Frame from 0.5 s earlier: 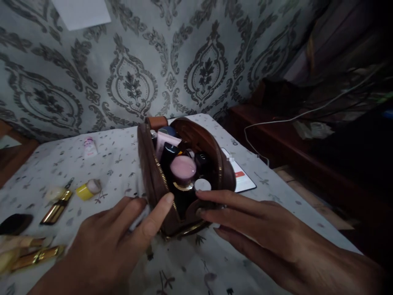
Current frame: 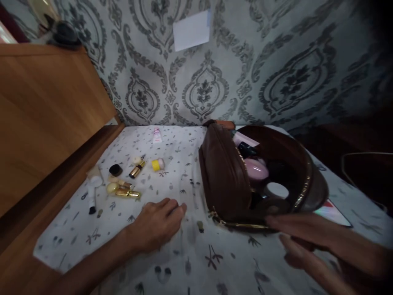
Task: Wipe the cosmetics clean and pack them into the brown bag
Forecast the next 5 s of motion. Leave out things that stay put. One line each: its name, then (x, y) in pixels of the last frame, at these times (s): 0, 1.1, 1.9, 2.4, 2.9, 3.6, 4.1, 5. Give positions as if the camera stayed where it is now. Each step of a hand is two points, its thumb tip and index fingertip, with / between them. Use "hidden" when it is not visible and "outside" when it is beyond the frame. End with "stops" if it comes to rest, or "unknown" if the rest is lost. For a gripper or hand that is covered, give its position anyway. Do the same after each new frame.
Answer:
small jar with yellow lid: (158, 165) (156, 176) (166, 189) (162, 199) (164, 196) (161, 195) (155, 199) hidden
small jar with black lid: (115, 170) (115, 170) (115, 170) (115, 170) (115, 170) (116, 169) (140, 169) (179, 214)
white wipe: hidden hidden (153, 177) (157, 185) (152, 180) (140, 174) (129, 169) (172, 200)
left hand: (179, 214)/(186, 207) (159, 181)/(159, 172) (157, 182)/(164, 173) (156, 183)/(165, 181) (152, 181)/(153, 178) (120, 168)/(114, 165) (138, 171)/(137, 162) (175, 197)/(184, 194)

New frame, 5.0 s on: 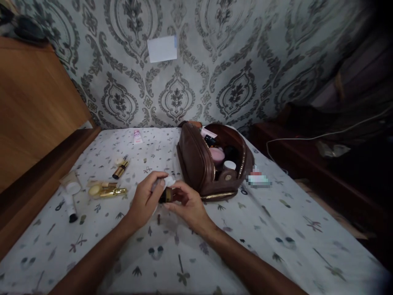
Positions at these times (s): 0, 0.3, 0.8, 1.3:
white wipe: (160, 184) (160, 185) (163, 192) (162, 189)
left hand: (163, 180)/(170, 178) (159, 180)/(167, 178) (167, 193)/(177, 179) (170, 197)/(171, 174)
right hand: (162, 206)/(167, 188) (164, 200)/(170, 185) (174, 188)/(172, 186) (175, 190)/(172, 182)

